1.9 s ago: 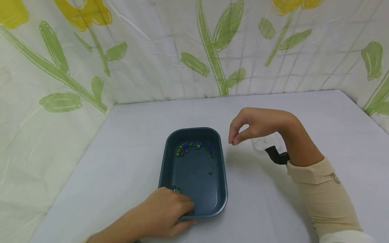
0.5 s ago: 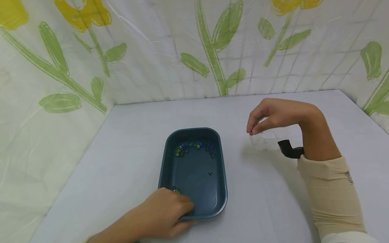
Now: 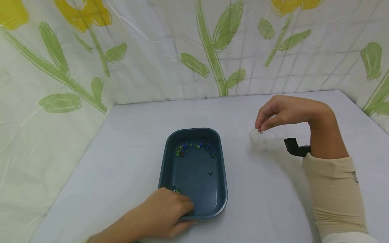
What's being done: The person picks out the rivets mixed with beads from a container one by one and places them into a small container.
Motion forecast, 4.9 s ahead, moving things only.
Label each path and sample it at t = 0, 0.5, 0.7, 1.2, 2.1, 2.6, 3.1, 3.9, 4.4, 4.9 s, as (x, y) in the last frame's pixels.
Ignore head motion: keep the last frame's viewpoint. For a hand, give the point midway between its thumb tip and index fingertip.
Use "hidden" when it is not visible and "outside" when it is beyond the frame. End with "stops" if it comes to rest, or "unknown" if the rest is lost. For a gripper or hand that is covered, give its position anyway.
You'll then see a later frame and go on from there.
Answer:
small metal rivet: (259, 130) (264, 128) (265, 128) (268, 126) (270, 128) hidden hidden hidden hidden hidden
right hand: (257, 130) (262, 127) (264, 127) (267, 124) (268, 124) (264, 124) (255, 129) (223, 146) (206, 162) (206, 172)

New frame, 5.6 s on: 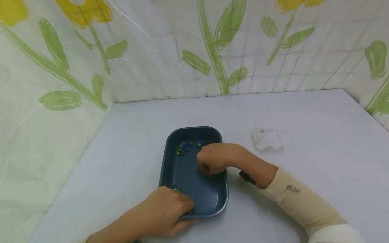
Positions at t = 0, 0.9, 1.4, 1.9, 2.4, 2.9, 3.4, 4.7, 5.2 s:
small metal rivet: hidden (203, 172) (206, 168) (209, 164) (214, 160) (217, 155) (221, 152) (227, 146) (230, 144)
right hand: (209, 175) (202, 172) (205, 169) (208, 165) (212, 161) (217, 157) (220, 153) (226, 147) (229, 145)

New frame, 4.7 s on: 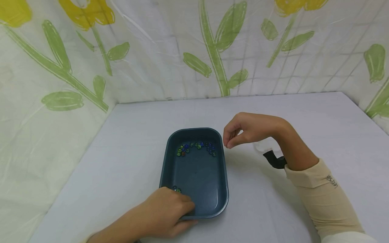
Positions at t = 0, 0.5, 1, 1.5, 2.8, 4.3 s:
small metal rivet: (227, 147) (230, 145) (233, 143) (236, 141) (243, 135) (256, 128)
right hand: (226, 148) (229, 146) (232, 143) (235, 142) (243, 136) (256, 129)

